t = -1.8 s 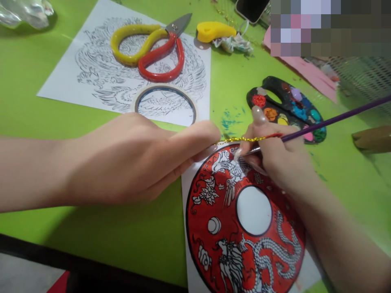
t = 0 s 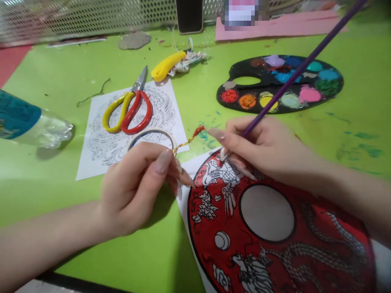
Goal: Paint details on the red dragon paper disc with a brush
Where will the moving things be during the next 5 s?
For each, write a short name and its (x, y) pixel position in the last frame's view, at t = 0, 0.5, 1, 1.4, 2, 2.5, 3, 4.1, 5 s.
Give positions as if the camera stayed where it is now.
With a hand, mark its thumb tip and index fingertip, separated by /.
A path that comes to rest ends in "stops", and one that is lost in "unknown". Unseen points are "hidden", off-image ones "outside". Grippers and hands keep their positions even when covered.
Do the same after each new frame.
purple paintbrush: (294, 78) (285, 91) (281, 94) (281, 95) (285, 98) (280, 96) (270, 97) (262, 96) (302, 82)
left hand: (165, 162)/(179, 170) (172, 156)/(176, 168) (171, 156)/(177, 168) (172, 157)/(177, 168) (172, 158)/(177, 170) (171, 158)/(177, 168) (172, 156)/(177, 167) (173, 155)/(179, 167) (199, 163)/(190, 178)
right hand: (208, 137)/(239, 158) (205, 143)/(237, 161) (207, 139)/(240, 159) (206, 140)/(238, 160) (215, 123)/(243, 151) (207, 137)/(241, 155) (204, 142)/(235, 160) (204, 142)/(234, 160) (214, 118)/(231, 144)

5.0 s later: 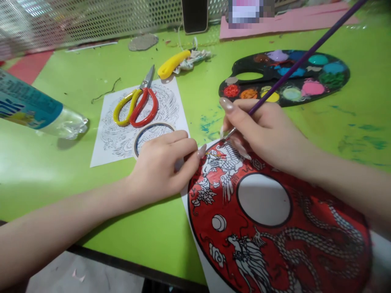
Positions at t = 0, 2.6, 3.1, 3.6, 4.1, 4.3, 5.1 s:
purple paintbrush: (293, 69) (283, 59) (255, 86) (254, 90) (246, 103) (247, 107) (327, 52)
left hand: (199, 152)/(191, 166) (176, 124)/(176, 136) stops
right hand: (213, 107)/(229, 133) (208, 120)/(229, 149) (215, 120)/(222, 145) (218, 113)/(220, 148) (214, 120)/(245, 159) (212, 120)/(227, 155) (210, 128)/(230, 149)

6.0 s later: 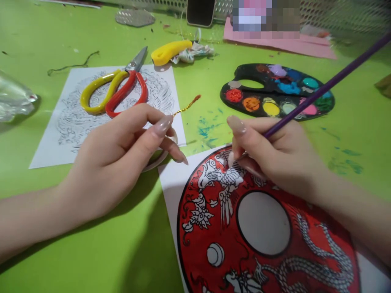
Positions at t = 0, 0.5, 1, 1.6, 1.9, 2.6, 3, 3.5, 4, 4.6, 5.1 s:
purple paintbrush: (312, 98) (308, 105) (297, 108) (294, 118) (295, 114) (289, 115) (287, 116) (287, 116) (288, 109) stops
right hand: (220, 134)/(231, 165) (218, 138)/(231, 168) (220, 131)/(234, 164) (216, 140)/(232, 166) (215, 141)/(231, 167) (215, 138)/(231, 165) (222, 123)/(234, 161) (222, 125)/(232, 162) (220, 129)/(233, 167) (225, 127)/(235, 167) (221, 132)/(233, 170)

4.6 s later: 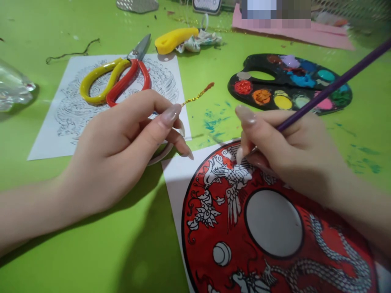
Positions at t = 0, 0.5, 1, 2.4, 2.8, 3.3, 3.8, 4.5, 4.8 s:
purple paintbrush: (318, 99) (317, 96) (329, 79) hidden (360, 141) (327, 161) (292, 186) (258, 177) (257, 178)
gold twisted wire with red tip: (198, 96) (197, 96) (198, 96) (191, 135) (167, 151) (180, 150) (180, 155) (179, 158) (178, 157)
paper with red dragon disc: (276, 232) (276, 232) (276, 232) (276, 232) (299, 260) (296, 260) (279, 241) (267, 250) (270, 257)
left hand: (181, 118)/(180, 135) (179, 118)/(180, 133) (179, 118)/(178, 135) (189, 159)/(186, 144) (159, 180)/(161, 155) (141, 199)/(163, 164) (161, 191)/(159, 166) (154, 190)/(159, 162) (151, 189)/(160, 159)
right hand: (237, 118)/(245, 163) (232, 123)/(242, 166) (243, 102)/(248, 156) (381, 2)/(319, 60) (289, 82)/(262, 100) (261, 121)/(240, 116) (243, 151)/(228, 136) (231, 146)/(231, 133) (231, 144)/(232, 134)

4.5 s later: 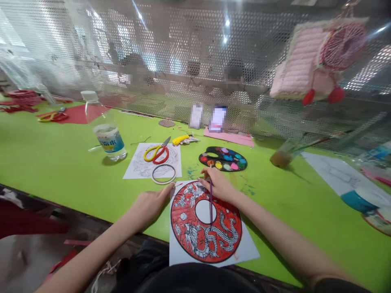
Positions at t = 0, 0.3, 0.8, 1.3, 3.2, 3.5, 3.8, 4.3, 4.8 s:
purple paintbrush: (211, 195) (210, 196) (211, 196) (218, 193) (240, 190) (237, 192) (236, 198) (239, 188) (232, 197)
gold twisted wire with red tip: (178, 185) (178, 184) (178, 184) (178, 185) hidden hidden (168, 181) (201, 148) (197, 155)
paper with red dragon disc: (206, 215) (206, 216) (204, 217) (206, 215) (206, 209) (206, 209) (210, 207) (219, 197) (219, 196)
right hand: (199, 180)/(200, 176) (198, 179)/(201, 176) (201, 175)/(204, 174) (203, 174)/(207, 177) (226, 170)/(231, 176) (225, 176)/(236, 177) (232, 178)/(240, 178) (238, 175)/(239, 176) (231, 176)/(227, 178)

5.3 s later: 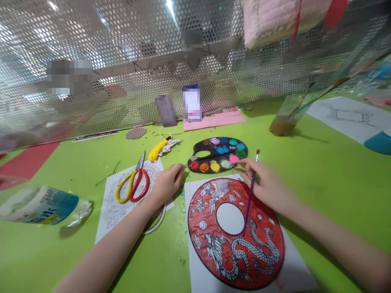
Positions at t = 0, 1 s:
purple paintbrush: (250, 194) (252, 205)
right hand: (241, 173)/(239, 172) (243, 180)/(247, 182)

